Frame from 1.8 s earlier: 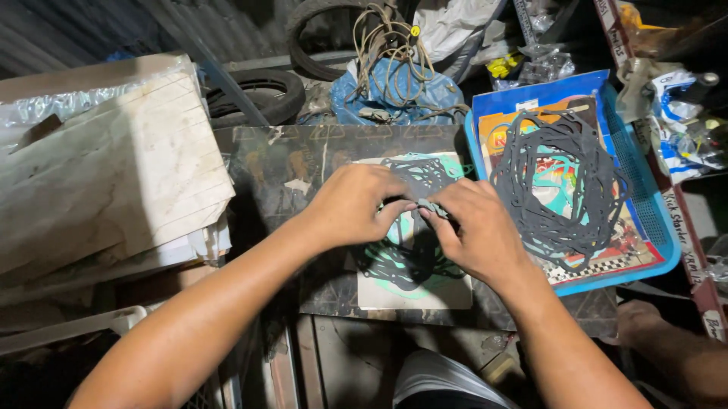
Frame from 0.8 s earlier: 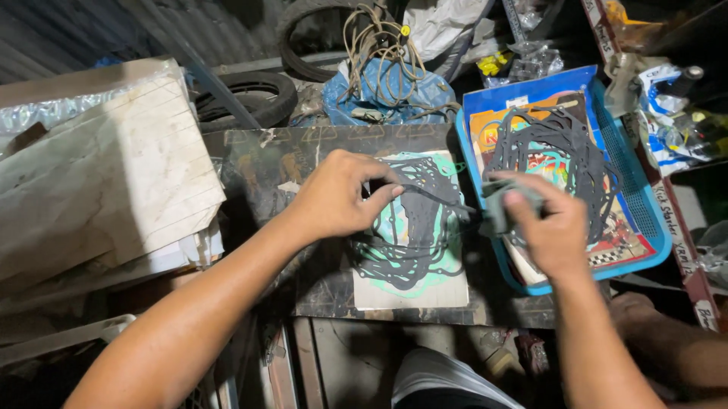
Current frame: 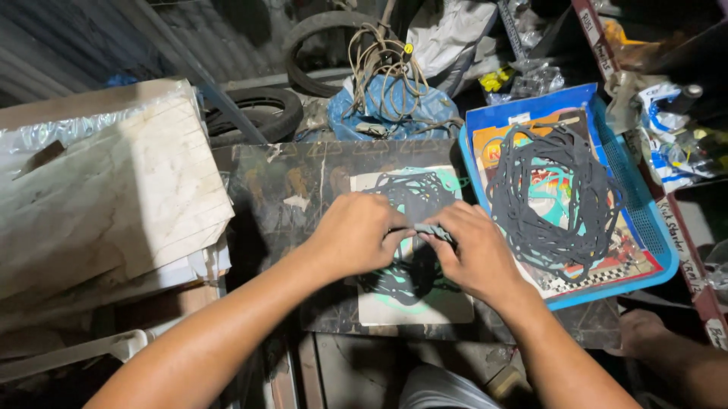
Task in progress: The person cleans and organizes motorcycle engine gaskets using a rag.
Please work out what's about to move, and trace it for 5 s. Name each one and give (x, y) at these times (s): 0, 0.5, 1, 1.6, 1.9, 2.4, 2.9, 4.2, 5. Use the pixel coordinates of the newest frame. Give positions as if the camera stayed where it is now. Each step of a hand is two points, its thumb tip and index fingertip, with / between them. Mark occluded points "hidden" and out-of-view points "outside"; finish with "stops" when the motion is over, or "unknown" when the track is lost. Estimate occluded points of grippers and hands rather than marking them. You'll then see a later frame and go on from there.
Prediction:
gray-green rag: (432, 232) (441, 235) (440, 231) (508, 215) (497, 223) (497, 226) (444, 226) (460, 226) (456, 233)
thin black engine gasket: (409, 232) (411, 234) (414, 233) (441, 218) (439, 221) (439, 211) (419, 230) (422, 218) (420, 228)
left hand: (406, 235)/(403, 233) (408, 241)/(406, 235) (409, 236)/(406, 232) (399, 225)/(396, 221) (405, 222)/(403, 219) (399, 213)/(397, 206) (414, 230)/(407, 228) (397, 213)/(392, 208) (408, 227)/(405, 208)
right hand: (429, 239)/(428, 229) (437, 244)/(432, 233) (433, 238)/(433, 228) (496, 215)/(496, 206) (484, 222)/(485, 211) (485, 220)/(484, 213) (436, 234)/(435, 222) (448, 229)/(447, 217) (463, 241)/(443, 220)

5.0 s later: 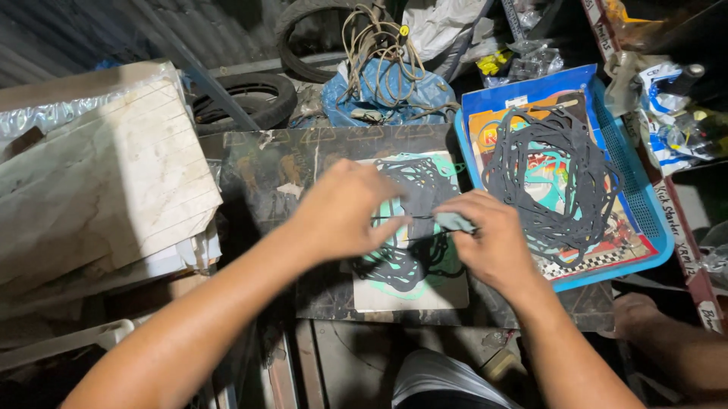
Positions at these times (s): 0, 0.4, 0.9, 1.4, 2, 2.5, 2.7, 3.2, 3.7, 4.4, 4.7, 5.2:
gray-green rag: (454, 223) (476, 207) (413, 222) (442, 240) (432, 228) (428, 239) (418, 240) (422, 239) (429, 262) (450, 252) (474, 254) (502, 272)
thin black engine gasket: (416, 218) (412, 215) (399, 220) (414, 219) (407, 208) (399, 228) (399, 230) (402, 229) (404, 237) (415, 232) (418, 217) (418, 206)
left hand: (404, 217)/(402, 197) (393, 220)/(390, 215) (390, 224)/(405, 212) (391, 226)/(400, 219) (393, 211)/(389, 207) (395, 217)/(386, 197) (384, 235)/(387, 228) (396, 233)/(395, 229) (391, 229)/(390, 224) (401, 224)/(391, 217) (380, 194)/(373, 190) (377, 183)/(374, 127)
right hand: (460, 231)/(441, 210) (500, 180)/(490, 154) (410, 228)/(411, 205) (446, 232)/(438, 216) (431, 216)/(437, 209) (416, 237)/(419, 228) (403, 240)/(403, 229) (410, 237)/(414, 230) (419, 251)/(422, 244) (437, 245)/(441, 234) (477, 243)/(470, 222) (500, 238)/(498, 247)

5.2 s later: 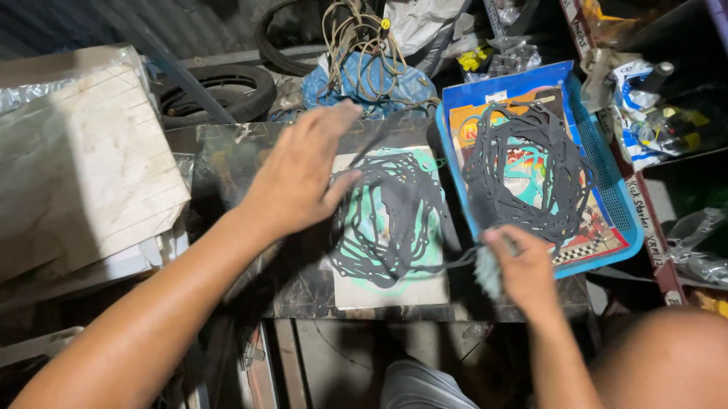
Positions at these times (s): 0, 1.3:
thin black engine gasket: (404, 204) (370, 216)
left hand: (360, 181)/(356, 122) (334, 222)/(332, 226)
right hand: (487, 236)/(485, 245) (388, 265)/(386, 253)

